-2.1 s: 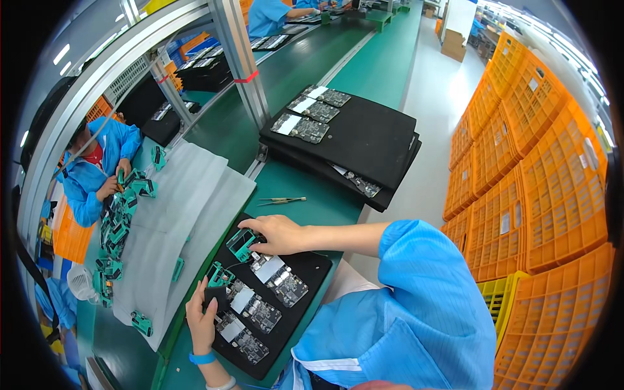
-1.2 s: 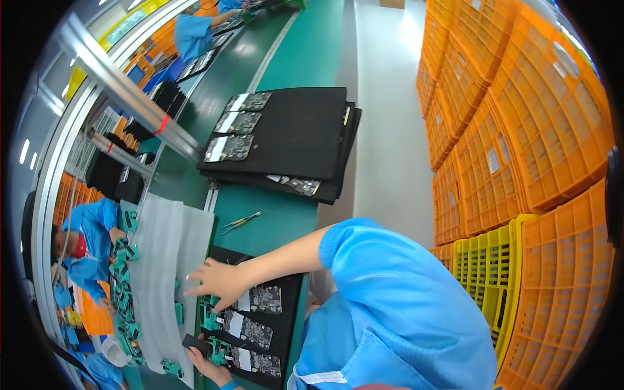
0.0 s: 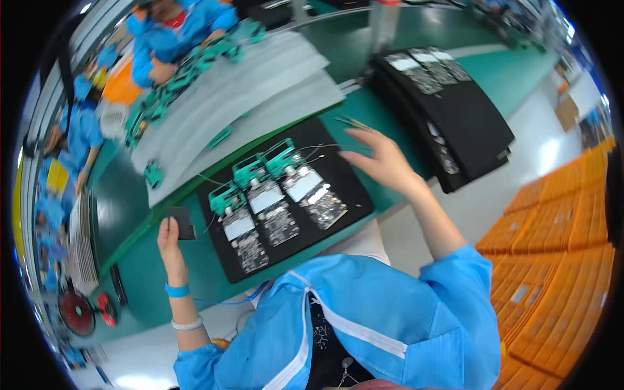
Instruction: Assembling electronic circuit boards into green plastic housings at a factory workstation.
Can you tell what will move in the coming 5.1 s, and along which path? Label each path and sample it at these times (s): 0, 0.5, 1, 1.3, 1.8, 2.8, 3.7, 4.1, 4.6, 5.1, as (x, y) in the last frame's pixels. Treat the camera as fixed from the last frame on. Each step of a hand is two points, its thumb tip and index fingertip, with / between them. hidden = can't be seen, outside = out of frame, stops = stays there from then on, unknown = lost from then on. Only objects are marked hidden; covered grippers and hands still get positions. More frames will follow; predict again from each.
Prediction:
black foam tray with three circuit boards in green housings: (285, 200) (285, 200) (272, 212) (262, 221) (169, 252) (107, 208) stops
small dark gray square pad: (180, 223) (217, 265) (203, 265) (193, 274) (143, 324) (106, 226) (194, 245) (201, 251) stops
left hand: (173, 220)/(180, 213) (196, 259)/(206, 255) (178, 265)/(187, 254) (169, 277)/(175, 262) (129, 324)/(128, 309) (97, 226)/(101, 227) (177, 248)/(175, 245) (179, 244)/(180, 257) (174, 241)/(180, 255) (175, 240)/(180, 254)
right hand: (345, 159)/(348, 133) (347, 173)/(342, 168) (323, 207)/(324, 183) (306, 212)/(305, 182) (188, 242)/(184, 214) (290, 183)/(287, 164) (295, 189)/(289, 171) stops

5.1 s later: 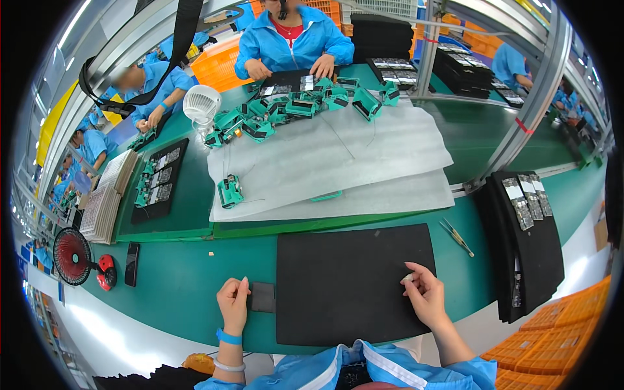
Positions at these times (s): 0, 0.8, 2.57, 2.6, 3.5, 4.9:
left hand: (245, 280)/(244, 295) (245, 280)/(244, 295) (230, 296)/(241, 297) (233, 298)/(247, 298) (384, 368)/(391, 365) (340, 386)/(344, 368)
right hand: (407, 283)/(406, 265) (405, 282)/(406, 263) (389, 309)/(392, 297) (375, 325)/(377, 314) outside (390, 332)/(384, 326)

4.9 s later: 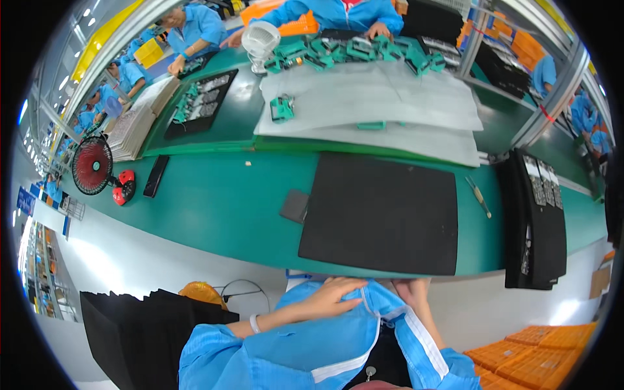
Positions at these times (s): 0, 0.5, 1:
left hand: (358, 301)/(365, 282) (346, 298)/(352, 276) (216, 252)/(272, 212)
right hand: (411, 257)/(405, 252) (418, 240)/(411, 232) (433, 279)/(424, 272)

